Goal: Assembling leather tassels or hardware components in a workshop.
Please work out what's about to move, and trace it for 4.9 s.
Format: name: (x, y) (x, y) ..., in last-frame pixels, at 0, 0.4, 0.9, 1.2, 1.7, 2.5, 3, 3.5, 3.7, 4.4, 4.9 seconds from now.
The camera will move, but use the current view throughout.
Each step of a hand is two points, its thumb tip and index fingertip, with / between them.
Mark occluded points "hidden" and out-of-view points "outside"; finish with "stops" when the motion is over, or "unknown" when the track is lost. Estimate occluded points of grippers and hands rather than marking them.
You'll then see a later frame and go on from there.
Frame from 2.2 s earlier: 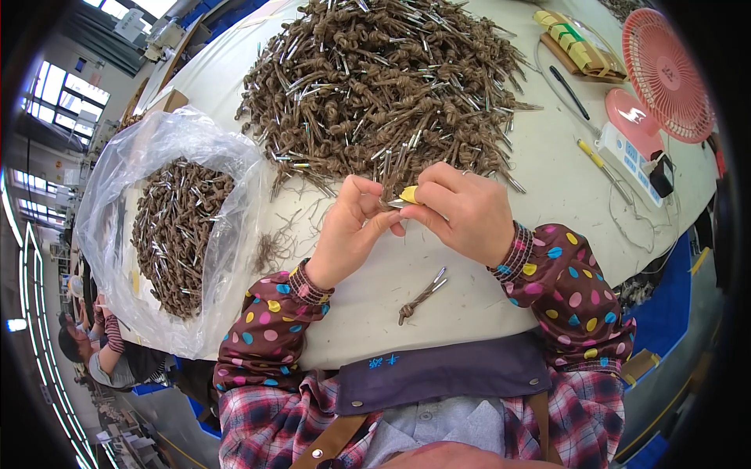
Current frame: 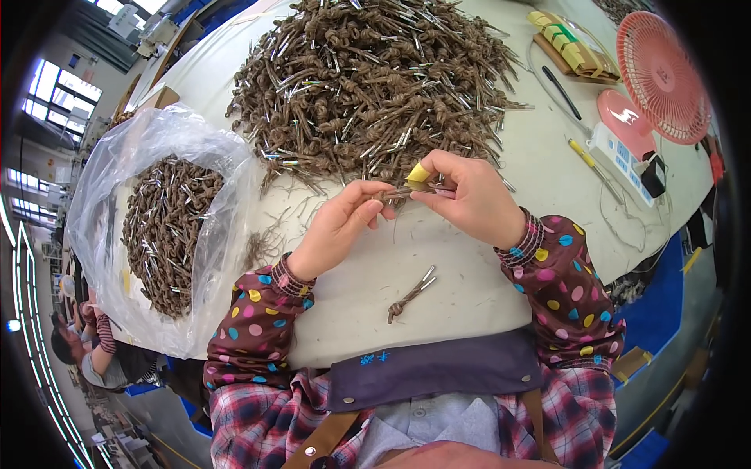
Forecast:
small metal thread snips: (432, 188) (435, 187) (422, 188) (408, 196) (405, 197) (405, 197) (409, 196) (408, 195) (408, 195) (418, 186) (417, 191)
right hand: (418, 195)/(421, 180) (421, 195)/(425, 179) (413, 201)/(424, 181) (410, 203)/(424, 191) (412, 205)/(424, 192) (411, 205)/(421, 192) (409, 202)/(423, 195) (409, 199)/(424, 195) (409, 201)/(425, 193) (407, 198)/(422, 177) (410, 206)/(423, 184)

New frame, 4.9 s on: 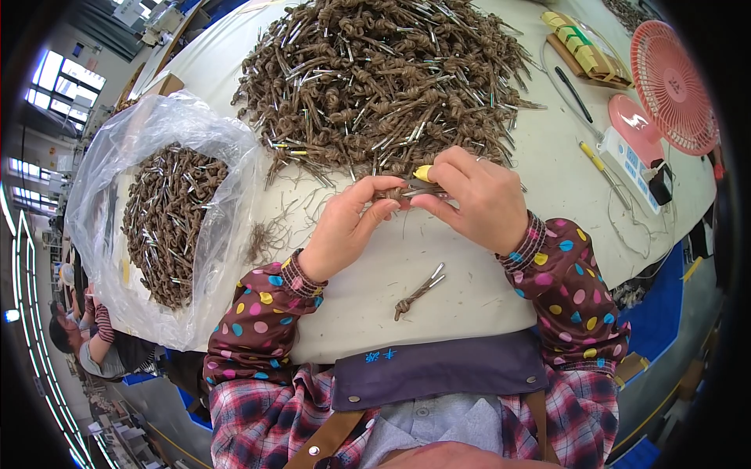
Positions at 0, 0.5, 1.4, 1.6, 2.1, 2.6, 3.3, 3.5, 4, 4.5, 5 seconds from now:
small metal thread snips: (428, 186) (435, 179) (432, 247) (455, 172) (447, 166) (458, 172) (449, 183) (463, 173) (449, 181) (439, 173) (420, 182)
brown knotted cord tassel with metal tips: (398, 193) (409, 193) (403, 291) stops
brown knotted cord tassel with metal tips: hidden hidden hidden (415, 174) (405, 160) (412, 171) (396, 175) (413, 173) (402, 178) (399, 177) (401, 189)
left hand: (390, 201)/(398, 181) (385, 193)/(397, 183) (396, 194)/(396, 177) (396, 186)/(390, 173) (403, 189)/(396, 181) (373, 169)/(360, 135) (357, 156)/(353, 152) (294, 133)/(290, 125) (372, 171)/(377, 163) (379, 177)/(380, 169) (389, 185)/(389, 178)
right hand: (421, 201)/(435, 180) (417, 204)/(432, 168) (423, 264)/(417, 235) (435, 183)/(440, 163) (424, 174)/(423, 149) (431, 176)/(430, 161) (427, 189)/(428, 177) (436, 175)/(435, 161) (430, 186)/(431, 170) (423, 181)/(439, 155) (418, 191)/(442, 181)

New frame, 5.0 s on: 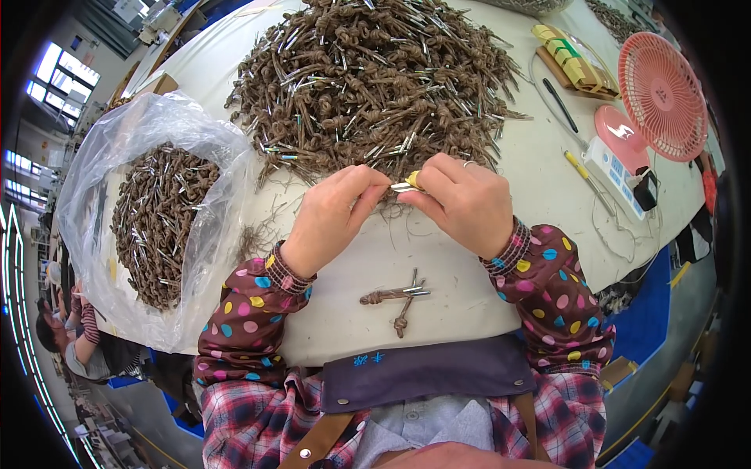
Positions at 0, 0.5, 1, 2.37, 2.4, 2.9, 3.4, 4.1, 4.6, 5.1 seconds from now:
small metal thread snips: (408, 188) (421, 190) (439, 187) (407, 182) (407, 183) (394, 183) (440, 172) (435, 171) (443, 183) (437, 183)
brown knotted cord tassel with metal tips: (390, 195) (384, 183) (400, 181) (384, 190) (384, 191) (383, 192) (392, 182) (393, 189) (400, 193) (399, 198)
left hand: (379, 190)/(379, 183) (370, 171)/(372, 173) (377, 184)/(388, 161) (372, 184)/(367, 178) (372, 184)/(367, 178) (369, 183)/(366, 177) (373, 181)/(375, 156) (372, 177)/(369, 173) (366, 182)/(367, 179) (380, 200)/(380, 192)
right hand: (407, 196)/(430, 187) (403, 203)/(415, 168) (413, 188)/(422, 189) (405, 192)/(428, 179) (404, 192)/(426, 181) (406, 190)/(423, 180) (414, 178)/(426, 172) (407, 176)/(421, 194) (414, 184)/(440, 195) (410, 188)/(432, 197)

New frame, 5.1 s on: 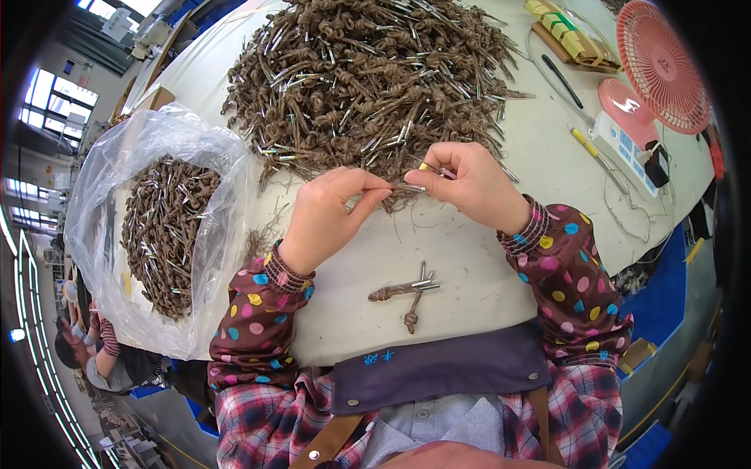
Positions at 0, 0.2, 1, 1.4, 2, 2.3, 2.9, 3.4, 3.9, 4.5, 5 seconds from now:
small metal thread snips: (440, 171) (439, 171) (426, 193) (421, 195) (425, 174) (418, 173) (465, 139) (443, 139) (392, 148) (456, 136) (429, 133)
brown knotted cord tassel with metal tips: (401, 190) (402, 204) (383, 198) (387, 200) (388, 204) (398, 184) (395, 151) (385, 152) (381, 159) (404, 154) (396, 160)
left hand: (382, 194)/(381, 185) (386, 204)/(379, 199) (378, 184)/(377, 184) (385, 189)/(380, 187) (383, 185)/(384, 186) (393, 196)/(388, 157) (371, 174)/(362, 130) (388, 190)/(367, 142) (387, 192)/(366, 145) (394, 188)/(396, 171) (388, 192)/(387, 175)
right hand: (412, 179)/(435, 186) (409, 184)/(426, 187) (402, 201)/(429, 189) (404, 207)/(427, 193) (401, 197)/(412, 148) (405, 184)/(407, 140) (448, 137)/(456, 115) (413, 155)/(426, 130) (389, 176)/(396, 155) (431, 130)/(434, 117) (403, 172)/(407, 145)

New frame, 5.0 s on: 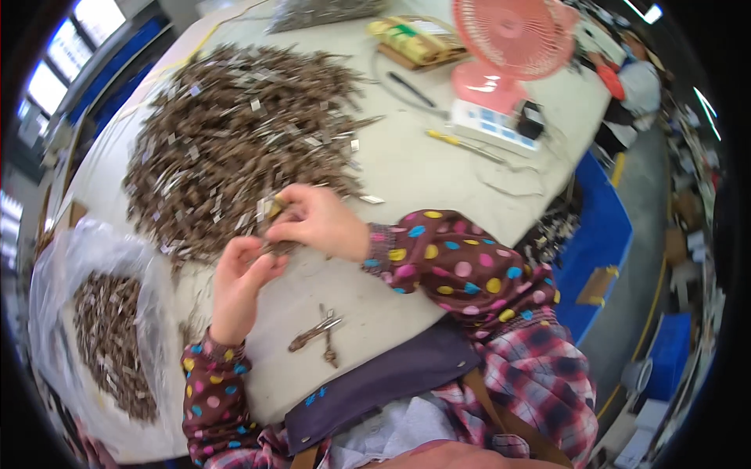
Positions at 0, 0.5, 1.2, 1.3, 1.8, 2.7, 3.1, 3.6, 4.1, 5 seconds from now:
small metal thread snips: (284, 194) (262, 201) (282, 194) (286, 193) (303, 188) (297, 224) (294, 230) (298, 206) (278, 246) (281, 250)
brown knotted cord tassel with metal tips: (265, 227) (273, 237) (254, 230) (251, 232) (260, 233) (273, 254) (268, 268) (247, 244) (243, 246) (254, 264)
left hand: (268, 257)/(263, 242) (254, 250)/(250, 238) (259, 253)/(260, 237) (255, 250)/(254, 236) (271, 256)/(258, 240) (275, 263)/(272, 254) (272, 262)/(274, 260) (254, 252)/(258, 250) (248, 252)/(251, 248) (254, 253)/(254, 252)
right hand: (273, 235)/(272, 210) (261, 230)/(256, 213) (294, 198)/(295, 177) (299, 175)/(302, 154) (286, 199)/(294, 169) (282, 239)/(282, 222) (278, 251)/(278, 238) (274, 234)/(281, 201) (267, 268)/(267, 234) unknown

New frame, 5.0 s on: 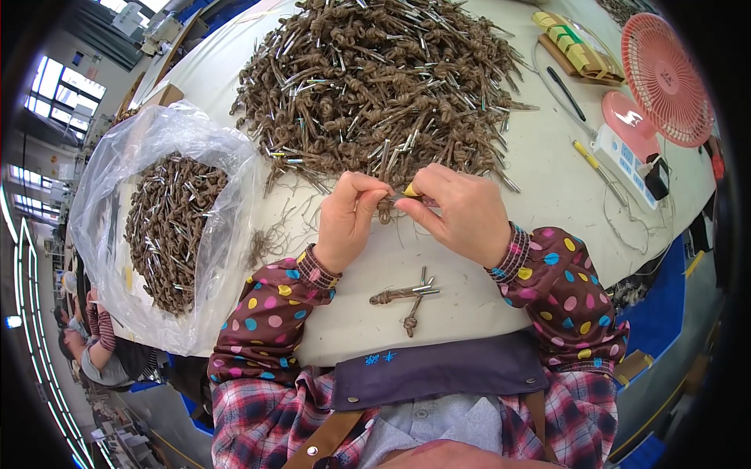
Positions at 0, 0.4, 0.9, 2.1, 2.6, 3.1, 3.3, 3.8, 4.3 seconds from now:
small metal thread snips: (413, 198) (416, 200) (415, 200) (437, 204) (435, 189) (445, 176) (439, 179) stops
brown knotted cord tassel with metal tips: (385, 202) (386, 204) (386, 204) (388, 277) stops
left hand: (379, 189)/(379, 188) (382, 191)/(380, 189) (381, 191)/(379, 190) (332, 244)/(348, 227) (353, 186)/(346, 175) (371, 186)/(370, 164) (392, 196)/(391, 172) (374, 188)/(378, 181) (377, 187)/(374, 180)

